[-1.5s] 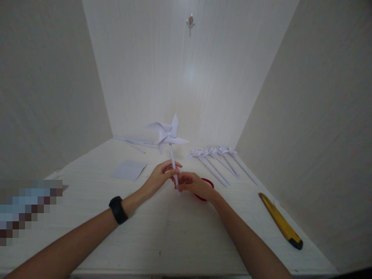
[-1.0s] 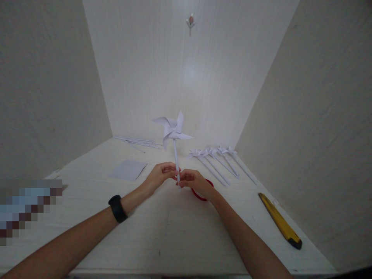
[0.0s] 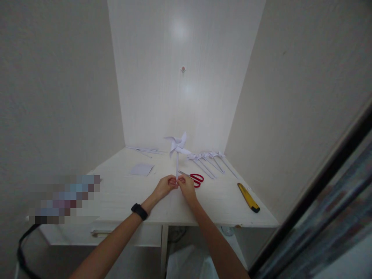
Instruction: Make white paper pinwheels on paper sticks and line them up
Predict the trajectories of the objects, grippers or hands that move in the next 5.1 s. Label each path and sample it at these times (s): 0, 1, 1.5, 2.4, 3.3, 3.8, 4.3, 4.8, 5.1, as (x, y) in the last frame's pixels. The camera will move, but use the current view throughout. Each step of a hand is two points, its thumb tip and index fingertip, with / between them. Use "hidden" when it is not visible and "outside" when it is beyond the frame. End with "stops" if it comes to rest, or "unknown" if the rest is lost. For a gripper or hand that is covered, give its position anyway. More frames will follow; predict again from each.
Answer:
white paper pinwheel on a stick: (177, 155) (178, 156) (179, 153) (175, 154) (186, 145) (216, 147) (225, 156) stops
right hand: (178, 180)/(175, 180) (175, 180)/(174, 181) (175, 183)/(174, 181) (174, 183)/(176, 184) (190, 174)/(187, 172) (220, 171)/(220, 170) (233, 171)/(237, 170) unknown

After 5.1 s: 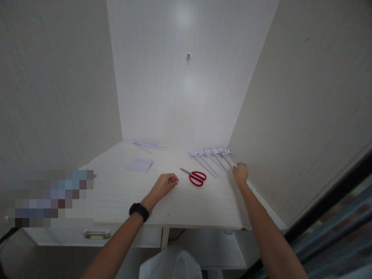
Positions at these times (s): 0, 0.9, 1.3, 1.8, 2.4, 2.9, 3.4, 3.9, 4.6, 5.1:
left hand: (176, 183)/(179, 183) (176, 183)/(179, 183) (177, 183)/(179, 183) (175, 182)/(178, 183) (172, 176)/(174, 176) (152, 163)/(140, 153) (150, 165)/(137, 154) (148, 163)/(134, 154) (149, 163)/(138, 163) (149, 163)/(139, 164)
right hand: (230, 167)/(234, 164) (211, 170)/(214, 167) (208, 167)/(211, 164) (180, 172)/(179, 173) (180, 174)/(178, 176) stops

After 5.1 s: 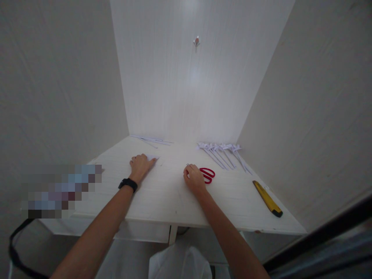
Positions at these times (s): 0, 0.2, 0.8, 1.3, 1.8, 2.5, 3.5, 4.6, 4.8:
white paper square: (151, 157) (151, 157) (162, 154) (182, 162) (184, 164) (179, 165) (180, 178) stops
left hand: (156, 158)/(146, 159) (155, 158)/(146, 160) (169, 158)/(166, 147) (183, 171)/(183, 154) (177, 163)/(172, 151) (169, 157)/(169, 156) (179, 168)/(179, 172) (180, 171)/(180, 173) (181, 171)/(180, 173)
right hand: (187, 170)/(185, 173) (187, 170)/(185, 174) (188, 169)/(184, 171) (191, 164)/(189, 168) (196, 162)/(194, 166) (192, 164)/(189, 163) (184, 168)/(184, 169) stops

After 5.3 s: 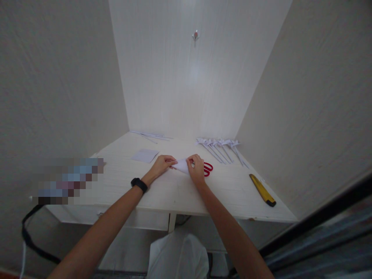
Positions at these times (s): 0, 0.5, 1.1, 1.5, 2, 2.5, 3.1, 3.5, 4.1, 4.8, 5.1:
white paper square: (181, 166) (182, 165) (179, 161) (179, 160) (178, 158) (179, 158) (180, 158) (182, 157) (179, 147) stops
left hand: (178, 162)/(178, 164) (178, 162)/(178, 164) (174, 158)/(174, 160) (173, 157)/(173, 158) (174, 155)/(173, 157) (174, 156)/(173, 158) (174, 156)/(173, 158) (175, 157)/(173, 159) (171, 154)/(170, 156) (174, 160)/(173, 162) (174, 159)/(174, 161)
right hand: (189, 159)/(188, 162) (189, 159)/(188, 162) (186, 160)/(186, 162) (186, 160)/(185, 163) (186, 160)/(187, 166) (187, 159)/(189, 166) (188, 158)/(189, 164) (191, 157)/(190, 163) (178, 166)/(177, 152) (174, 171)/(170, 159) (174, 170)/(172, 157)

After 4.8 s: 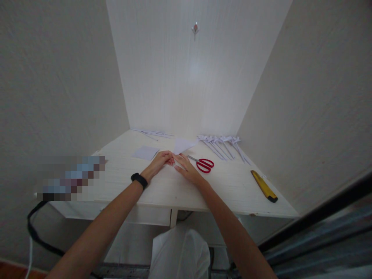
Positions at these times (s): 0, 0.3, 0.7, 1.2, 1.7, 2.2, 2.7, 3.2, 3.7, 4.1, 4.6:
white paper square: (182, 145) (182, 144) (181, 144) (182, 148) (187, 150) (179, 153) (183, 156) (185, 157) (183, 157) (181, 157) (178, 158)
left hand: (175, 156)/(174, 159) (175, 156)/(175, 158) (175, 156)/(175, 158) (176, 158)/(174, 159) (176, 157)/(176, 159) (173, 150)/(175, 149) (178, 159)/(178, 155) (178, 154)/(177, 151) stops
right hand: (175, 168)/(171, 156) (175, 166)/(172, 154) (180, 161)/(178, 150) (192, 152)/(188, 144) (192, 153)/(191, 151) (190, 165)/(181, 149) (187, 157)/(186, 158) (184, 160)/(185, 160) (181, 161)/(184, 162) (185, 157)/(187, 162) (190, 154)/(190, 159)

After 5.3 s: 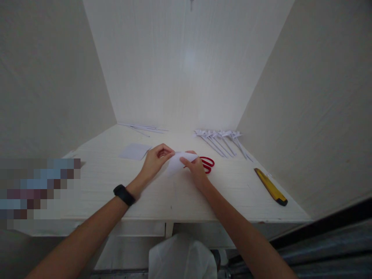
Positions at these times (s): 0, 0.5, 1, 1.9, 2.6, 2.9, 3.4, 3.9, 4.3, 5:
white paper square: (178, 161) (180, 160) (177, 158) (179, 151) (177, 144) (181, 154) (183, 164) (175, 156) (175, 154) (184, 153)
right hand: (182, 158)/(185, 156) (191, 152)/(190, 160) (189, 152)/(187, 157) (183, 157)/(187, 166) (187, 156)/(184, 158) (191, 153)/(189, 154) (193, 153)/(195, 148) (183, 156)/(187, 158) (182, 157)/(184, 158) (179, 159)/(181, 161)

